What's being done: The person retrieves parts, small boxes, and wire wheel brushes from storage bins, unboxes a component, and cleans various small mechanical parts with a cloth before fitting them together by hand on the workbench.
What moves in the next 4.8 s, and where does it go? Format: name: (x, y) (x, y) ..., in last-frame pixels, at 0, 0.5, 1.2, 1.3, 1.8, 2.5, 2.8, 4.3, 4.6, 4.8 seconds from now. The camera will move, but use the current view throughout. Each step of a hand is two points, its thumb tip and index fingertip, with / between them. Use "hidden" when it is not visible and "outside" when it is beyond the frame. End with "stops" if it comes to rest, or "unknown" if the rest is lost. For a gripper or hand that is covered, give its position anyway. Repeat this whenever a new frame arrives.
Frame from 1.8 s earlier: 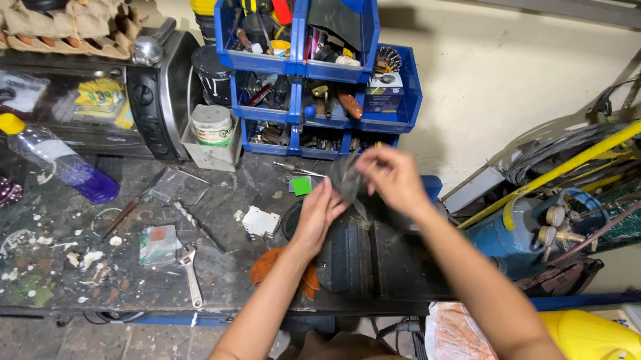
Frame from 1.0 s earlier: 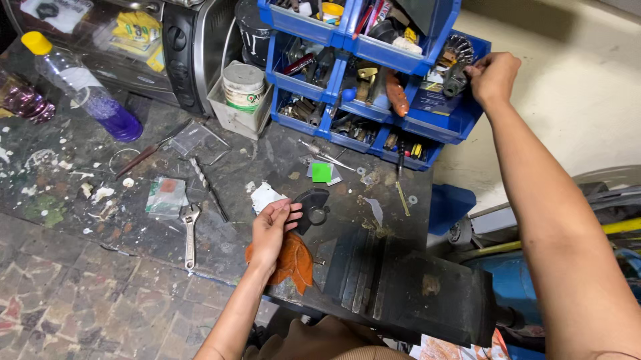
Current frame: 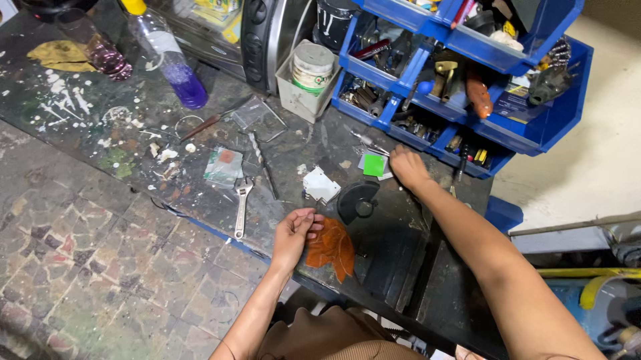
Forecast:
metal shaft with cylindrical rotor: (367, 141) (360, 147) (307, 177) (291, 178) (281, 195) (284, 193) (280, 190) (190, 191) (175, 195) (183, 190)
thin long metal bolt: (382, 151) (373, 171) (313, 210) (312, 220) (312, 230) (314, 226) (312, 229) (207, 231) (191, 233) (197, 230)
long drill bit: (262, 165) (262, 165) (262, 165) (262, 165) (262, 165) (262, 165) (262, 165) (255, 154) (262, 153) (272, 167)
orange cloth: (332, 247) (332, 247) (305, 254) (305, 238) (317, 235) (309, 239) (307, 242) (295, 251) stops
left hand: (310, 216)/(314, 211) (318, 223)/(320, 216) (301, 219)/(310, 220) (285, 216)/(293, 215) (273, 226)/(281, 227) (273, 226)/(282, 226) (271, 224)/(281, 223) (200, 219)/(213, 230) (185, 222)/(199, 232) (190, 218)/(203, 230)
right hand: (397, 160)/(398, 158) (380, 185)/(384, 181) (312, 238)/(310, 236) (314, 239)/(318, 235) (327, 256)/(324, 245) (322, 243)/(328, 239) (321, 257)/(327, 245) (261, 182)/(277, 178) (268, 176)/(279, 179) (281, 195)/(292, 197)

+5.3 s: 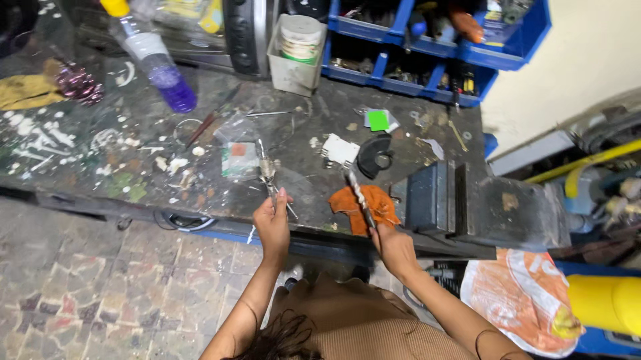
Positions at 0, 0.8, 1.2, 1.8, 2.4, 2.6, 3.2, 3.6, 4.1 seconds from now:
metal shaft with cylindrical rotor: (266, 168) (279, 169) (278, 171) (321, 155) (369, 137) (383, 131) (392, 133) (371, 146) (421, 121)
thin long metal bolt: (288, 207) (297, 209) (298, 212) (333, 200) (383, 185) (398, 179) (410, 181) (392, 189) (432, 166)
long drill bit: (361, 201) (371, 221) (351, 201) (381, 187) (497, 45) (494, 41) hidden hidden hidden
orange cloth: (364, 207) (364, 207) (365, 208) (381, 205) stops
left hand: (282, 191)/(292, 201) (293, 195)/(303, 206) (294, 197)/(303, 207) (330, 184)/(338, 195) (381, 167)/(386, 178) (394, 161)/(400, 171) (406, 161)/(411, 173) (387, 173)/(394, 181) (431, 145)/(434, 154)
right hand: (371, 231)/(381, 235) (386, 241)/(391, 242) (368, 225)/(372, 225) (398, 218)/(393, 224) (494, 65)/(506, 80) (485, 53)/(489, 65) (464, 45)/(473, 50) (460, 40)/(462, 43) (499, 66)/(494, 84)

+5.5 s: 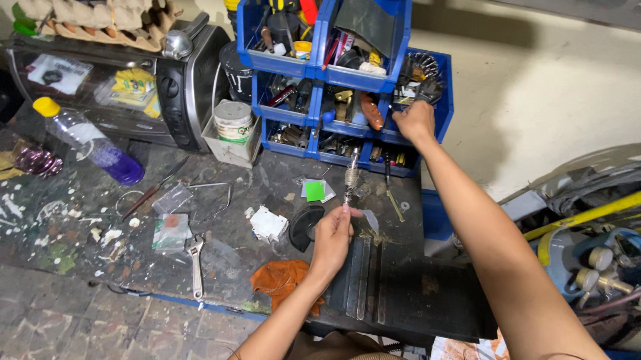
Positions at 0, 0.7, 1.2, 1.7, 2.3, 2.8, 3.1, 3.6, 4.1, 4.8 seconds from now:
metal shaft with cylindrical rotor: (352, 178) (349, 180) (402, 159) (395, 114) (392, 114) (393, 118) (395, 112) (409, 93) hidden hidden
left hand: (347, 209)/(360, 218) (351, 207)/(364, 215) (391, 199)/(402, 205) (353, 222)/(363, 223) (343, 233)/(354, 233) (353, 234)/(362, 235) (360, 235)/(369, 237) (359, 232)/(368, 233) (353, 235)/(362, 235) (336, 238)/(345, 236)
right hand: (396, 114)/(406, 122) (389, 189)/(393, 203) (399, 216)/(394, 228) (396, 129)/(399, 142) (386, 130)/(395, 138) (398, 130)/(403, 143) (399, 108)/(403, 118) (410, 99)/(416, 108) (394, 103)/(395, 113) (397, 107)/(398, 118)

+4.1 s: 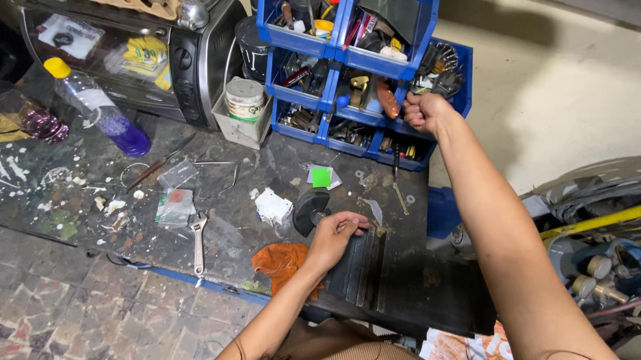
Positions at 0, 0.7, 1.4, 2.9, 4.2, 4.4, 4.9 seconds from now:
orange cloth: (281, 265) (281, 265) (281, 265) (275, 261) (281, 249) (281, 251) (265, 267)
adjustable wrench: (198, 243) (198, 243) (198, 243) (203, 222) (273, 262) (271, 252) (263, 262)
left hand: (357, 220)/(366, 221) (340, 223)/(349, 222) (341, 223)/(350, 222) (200, 231)/(198, 233) (277, 283)/(271, 287) (273, 273)/(275, 279) (275, 233)/(273, 240)
right hand: (408, 94)/(408, 103) (410, 98)/(410, 110) (409, 101)/(407, 111) (273, 269)/(283, 273) (289, 242)/(301, 239) (286, 248)/(297, 244) (269, 264)/(278, 252)

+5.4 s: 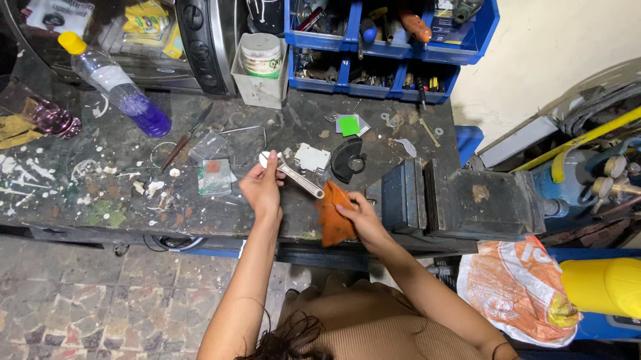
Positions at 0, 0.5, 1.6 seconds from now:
orange cloth: (335, 214) (348, 206) (348, 206)
adjustable wrench: (291, 174) (319, 188) (369, 123)
left hand: (275, 155)/(280, 160) (303, 165)/(307, 170) (354, 158)/(358, 160)
right hand: (340, 204)/(338, 198) (342, 207)/(336, 213) (362, 128)/(352, 137)

